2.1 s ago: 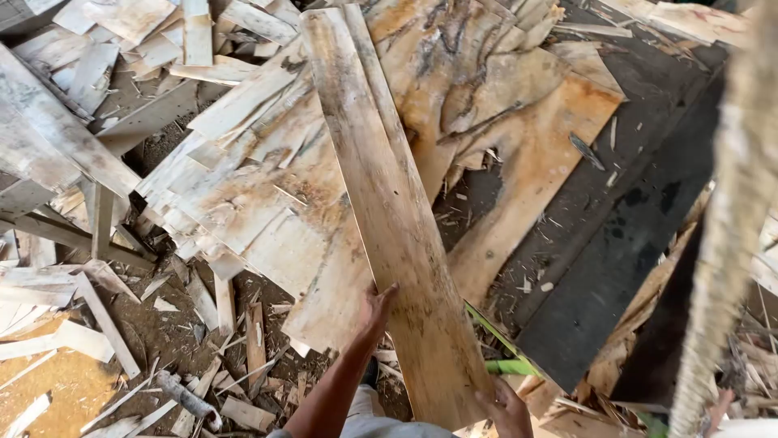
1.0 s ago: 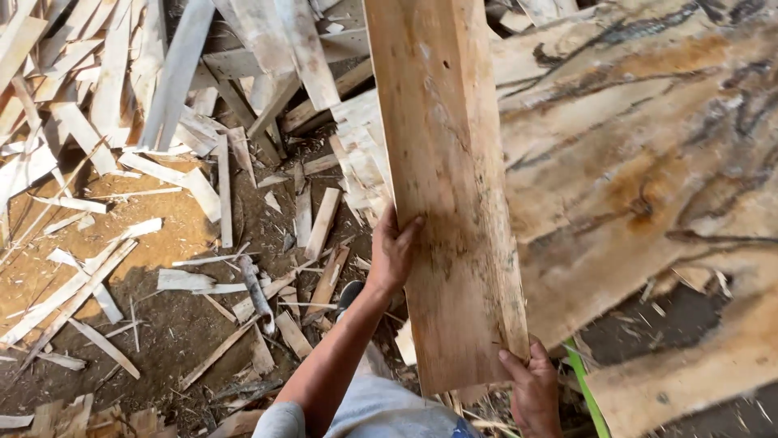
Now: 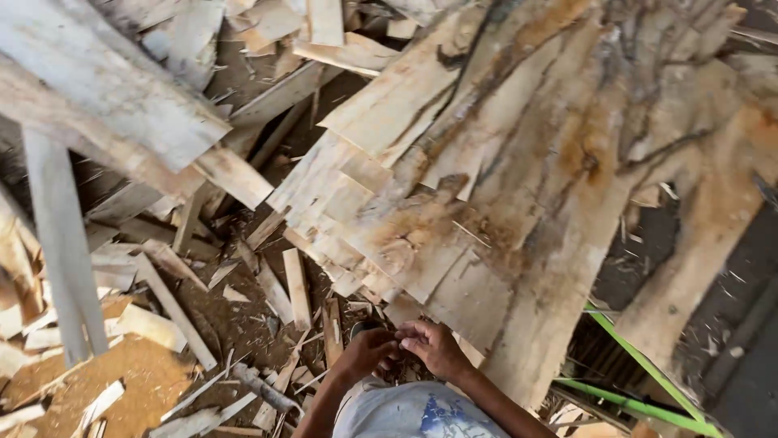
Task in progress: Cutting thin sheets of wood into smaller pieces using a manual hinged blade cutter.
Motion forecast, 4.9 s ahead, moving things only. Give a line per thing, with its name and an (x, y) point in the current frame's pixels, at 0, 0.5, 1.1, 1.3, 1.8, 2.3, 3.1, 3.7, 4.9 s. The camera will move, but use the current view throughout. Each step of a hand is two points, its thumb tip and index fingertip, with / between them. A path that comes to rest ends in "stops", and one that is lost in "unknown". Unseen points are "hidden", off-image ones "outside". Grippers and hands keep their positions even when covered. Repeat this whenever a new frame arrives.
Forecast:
veneer sheet with a dark knot: (581, 189) (581, 189) (563, 212) (566, 207) (566, 212) (566, 218) (706, 251) outside outside
left hand: (394, 343)/(399, 342) (452, 341)/(455, 331) (445, 321)/(450, 301) (444, 326)/(450, 305) (448, 335)/(452, 306) (461, 322)/(456, 305) (542, 351)/(548, 339) (677, 412)/outside (654, 430)/(641, 402)
right hand: (405, 342)/(399, 329) (494, 373)/(499, 358) (485, 371)/(507, 363) (497, 366)/(521, 363) (507, 359)/(528, 361) (510, 371)/(521, 352) (569, 424)/(578, 401) (678, 422)/(691, 407) outside

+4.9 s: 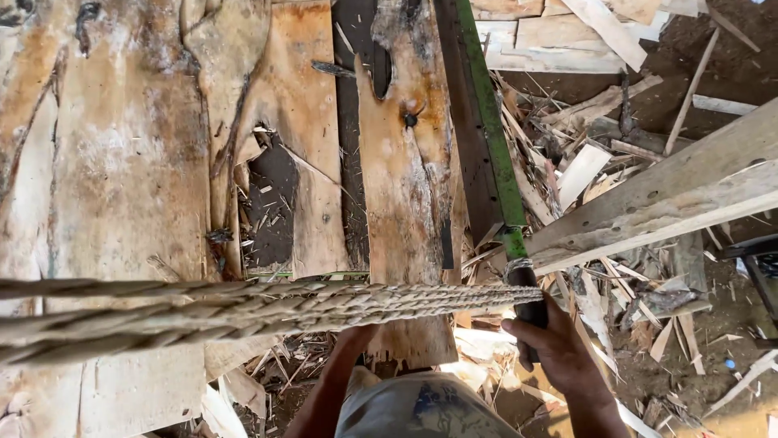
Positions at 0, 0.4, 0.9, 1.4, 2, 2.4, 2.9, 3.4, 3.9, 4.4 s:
veneer sheet with a dark knot: (405, 164) (409, 149) (406, 135) (399, 133) (382, 159) (371, 162) (321, 189) (320, 191) (221, 232) (232, 194)
green hinged cutter blade with handle: (484, 134) (477, 136) (460, 151) (479, 139) (488, 146) (482, 151) (479, 143) (478, 132) (480, 134) (481, 152)
left hand: (380, 304)/(370, 289) (396, 282)/(378, 255) (397, 261)/(379, 235) (381, 252)/(362, 224) (343, 281)/(336, 249) (337, 273)/(321, 240) (304, 278)/(301, 267) (330, 233)/(335, 231) (217, 257)/(225, 247) (235, 228)/(214, 223)
right hand: (508, 322)/(511, 299) (497, 317)/(505, 294) (477, 312)/(489, 295) (505, 311)/(511, 294) (504, 315)/(514, 303) (503, 312)/(509, 294) (509, 314)/(512, 290) (497, 318)/(507, 299) (503, 313)/(512, 296) (500, 316)/(516, 297)

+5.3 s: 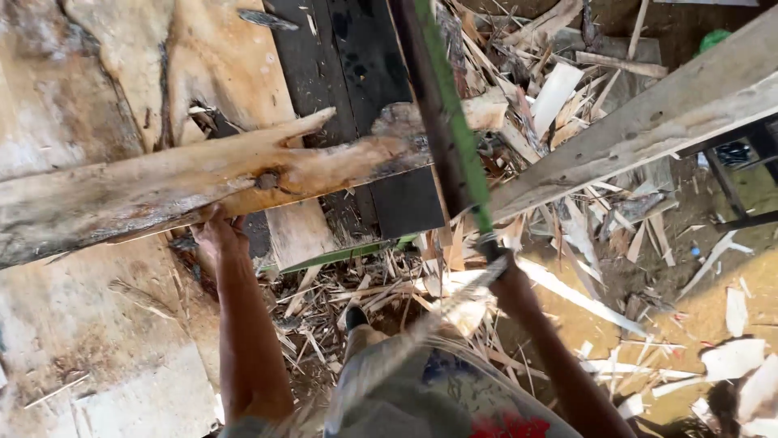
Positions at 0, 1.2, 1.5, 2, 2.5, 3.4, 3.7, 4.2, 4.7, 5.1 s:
veneer sheet with a dark knot: (213, 180) (339, 103) (365, 133) (369, 95) (375, 73) (363, 68) (348, 81) (270, 198) (266, 213) (218, 215)
green hinged cutter blade with handle: (445, 116) (458, 81) (460, 77) (451, 78) (448, 72) (440, 92) (440, 88) stops
left hand: (220, 207)/(195, 205) (326, 157)/(314, 156) (369, 288)/(356, 275) (374, 238)/(353, 205) (379, 206)/(358, 176) (372, 192)/(353, 168) (349, 206)/(334, 177) (263, 300)/(258, 282) (278, 260)/(290, 261) (226, 275)/(211, 292)
right hand: (490, 278)/(499, 253) (500, 276)/(503, 264) (506, 277)/(509, 247) (503, 272)/(512, 241) (503, 260)/(510, 231) (481, 263)/(488, 247) (493, 266)/(495, 246) (501, 275)/(499, 249) stops

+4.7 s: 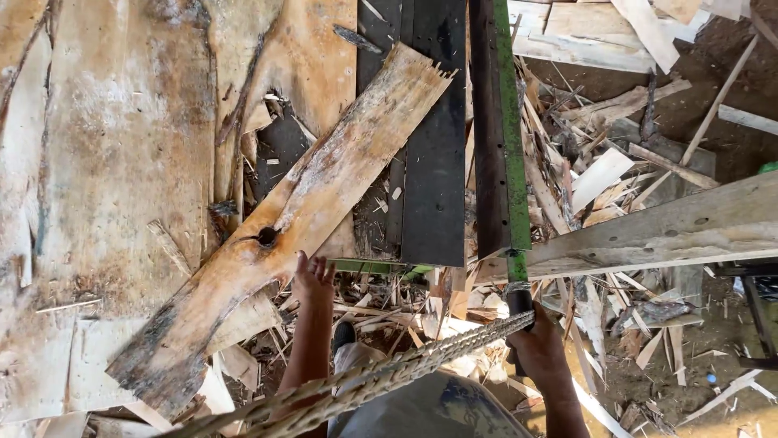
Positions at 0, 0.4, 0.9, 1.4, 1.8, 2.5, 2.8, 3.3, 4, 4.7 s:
veneer sheet with a dark knot: (304, 207) (269, 194) (256, 217) (258, 167) (265, 154) (268, 152) (255, 155) (367, 120) (428, 152) (444, 120)
green hinged cutter blade with handle: (501, 140) (504, 141) (502, 146) (502, 159) (501, 151) (486, 156) (493, 150) (502, 143) (508, 148) (511, 145)
left hand: (301, 253)/(310, 258) (257, 249)/(237, 261) (265, 231)/(254, 242) (279, 184)/(268, 194) (339, 185)/(312, 184) (333, 180)/(305, 183) (316, 179)/(300, 181) (365, 167)/(356, 153) (408, 289)/(394, 252) (415, 241)/(406, 206)
right hand: (512, 331)/(513, 309) (507, 329)/(512, 310) (508, 326)/(516, 306) (499, 322)/(518, 307) (499, 316)/(520, 297) (472, 311)/(487, 304) (490, 313)/(504, 306) (503, 327)/(514, 308) (503, 322)/(516, 304) (508, 317)/(520, 295)

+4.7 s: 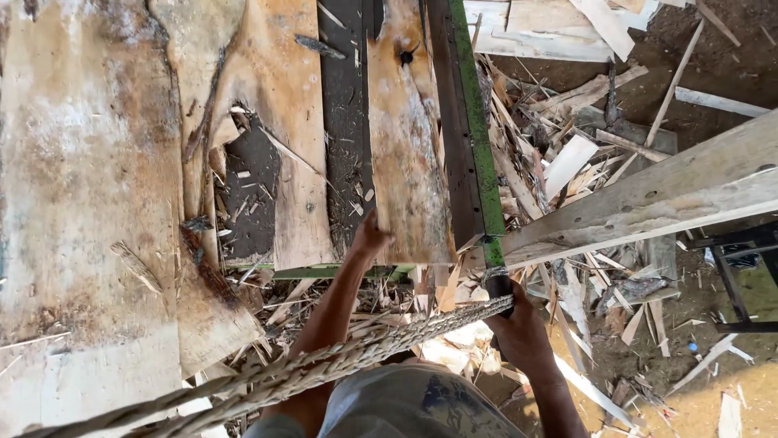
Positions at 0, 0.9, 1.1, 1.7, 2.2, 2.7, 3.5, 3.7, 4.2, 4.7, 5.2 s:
veneer sheet with a dark knot: (406, 116) (394, 102) (394, 104) (394, 97) (395, 97) (385, 148) (389, 156) (396, 151) (394, 148) (366, 165) (372, 156)
green hinged cutter blade with handle: (469, 134) (447, 131) (447, 132) (451, 127) (458, 121) (472, 133) (462, 131) (461, 133) (457, 134) (448, 130) (441, 134)
left hand: (390, 240)/(378, 205) (389, 216)/(376, 184) (389, 216)/(375, 183) (388, 213)/(372, 182) (381, 217)/(367, 187) (363, 277)/(358, 255) (380, 271)/(375, 244) (392, 263)/(385, 239) (381, 256)/(376, 236) (349, 266)/(355, 261) (370, 233)/(368, 230)
right hand: (483, 306)/(494, 282) (476, 307)/(486, 279) (478, 306)/(486, 279) (468, 304)/(483, 287) (467, 305)/(476, 292) (477, 316)/(486, 307) (474, 322)/(489, 307) (472, 320)/(490, 302) (470, 328)/(488, 300) (495, 321)/(494, 300) (467, 332)/(464, 315)

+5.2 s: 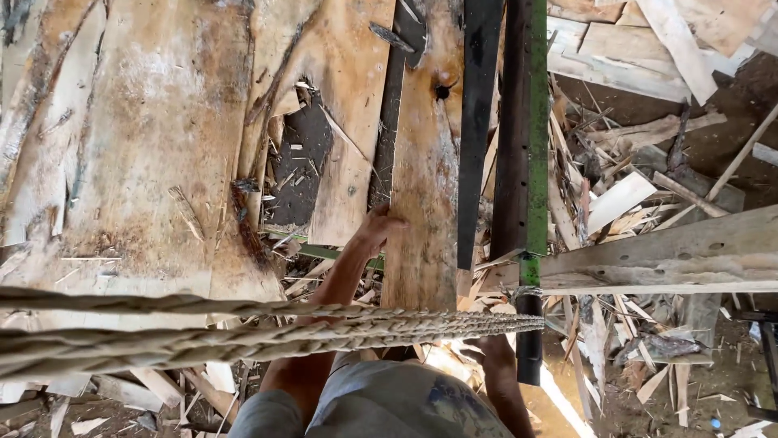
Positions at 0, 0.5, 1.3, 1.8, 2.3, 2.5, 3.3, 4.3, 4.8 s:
veneer sheet with a dark knot: (427, 152) (422, 151) (400, 186) (396, 162) (392, 156) (323, 158) outside stops
left hand: (406, 225)/(405, 222) (393, 238)/(392, 218) (402, 268)/(374, 242) (392, 280)/(382, 264) (385, 283)/(377, 283) (346, 308)/(339, 288) outside (245, 314)/(233, 291) (142, 347)/(92, 357)
right hand: (482, 340)/(482, 323) (429, 333)/(428, 325) (406, 388)/(404, 360) (452, 317)/(439, 318) (418, 334)/(417, 319) (397, 336)/(393, 318) outside (323, 323)/(323, 316) (245, 326)/(247, 306)

